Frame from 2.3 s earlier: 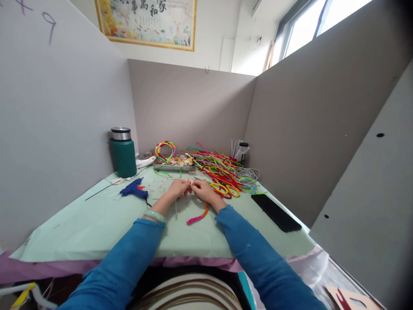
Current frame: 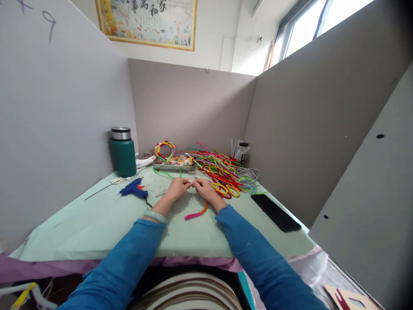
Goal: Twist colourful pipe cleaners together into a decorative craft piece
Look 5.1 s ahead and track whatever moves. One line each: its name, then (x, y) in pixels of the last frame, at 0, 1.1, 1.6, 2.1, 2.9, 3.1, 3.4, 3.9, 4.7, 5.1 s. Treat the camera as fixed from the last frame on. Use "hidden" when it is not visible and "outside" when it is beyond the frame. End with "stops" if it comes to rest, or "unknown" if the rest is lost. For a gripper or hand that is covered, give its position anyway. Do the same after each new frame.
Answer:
pale pink pipe cleaner: (192, 184) (187, 193) (186, 197) (186, 200) (183, 191) (183, 189) (182, 186) (183, 179) (185, 176) (192, 184)

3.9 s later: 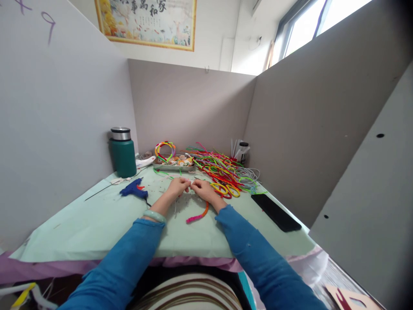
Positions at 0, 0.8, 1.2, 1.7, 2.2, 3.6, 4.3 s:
pale pink pipe cleaner: (183, 179) (185, 176) (192, 184) (192, 183) (192, 183) (186, 202) (193, 194)

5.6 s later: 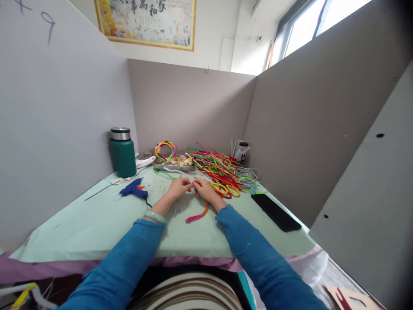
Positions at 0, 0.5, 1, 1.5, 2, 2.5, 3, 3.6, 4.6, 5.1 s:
pale pink pipe cleaner: (181, 175) (184, 178) (181, 177) (180, 176) (183, 172) (192, 183) (192, 184) (192, 184) (190, 190) (185, 196)

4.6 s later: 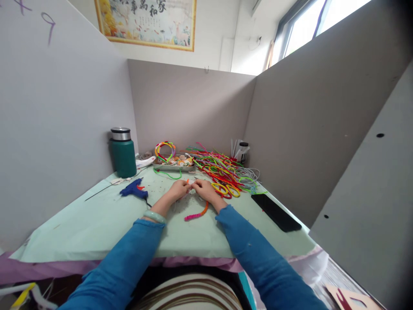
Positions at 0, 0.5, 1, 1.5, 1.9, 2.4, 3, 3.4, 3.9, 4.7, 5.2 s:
pale pink pipe cleaner: (190, 190) (185, 196) (187, 195) (189, 195) (189, 191) (187, 183) (186, 176) (191, 175) (189, 175) (189, 182) (190, 184)

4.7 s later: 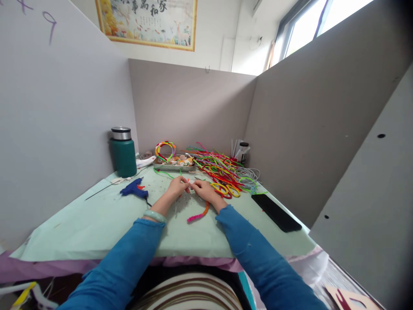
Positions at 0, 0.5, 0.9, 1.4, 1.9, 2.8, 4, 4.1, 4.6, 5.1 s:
pale pink pipe cleaner: (189, 182) (190, 183) (191, 185) (191, 186) (191, 185) (192, 184) (190, 188) stops

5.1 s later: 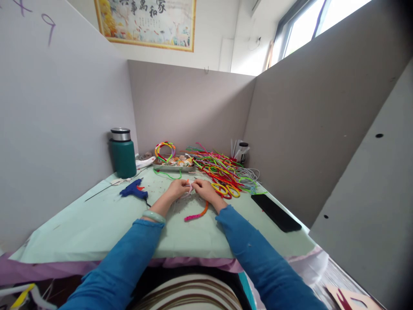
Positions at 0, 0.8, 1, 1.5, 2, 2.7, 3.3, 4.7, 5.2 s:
pale pink pipe cleaner: (190, 190) (188, 189) (188, 188) (185, 181) (181, 180) (181, 178) (177, 176) (190, 186) (190, 186)

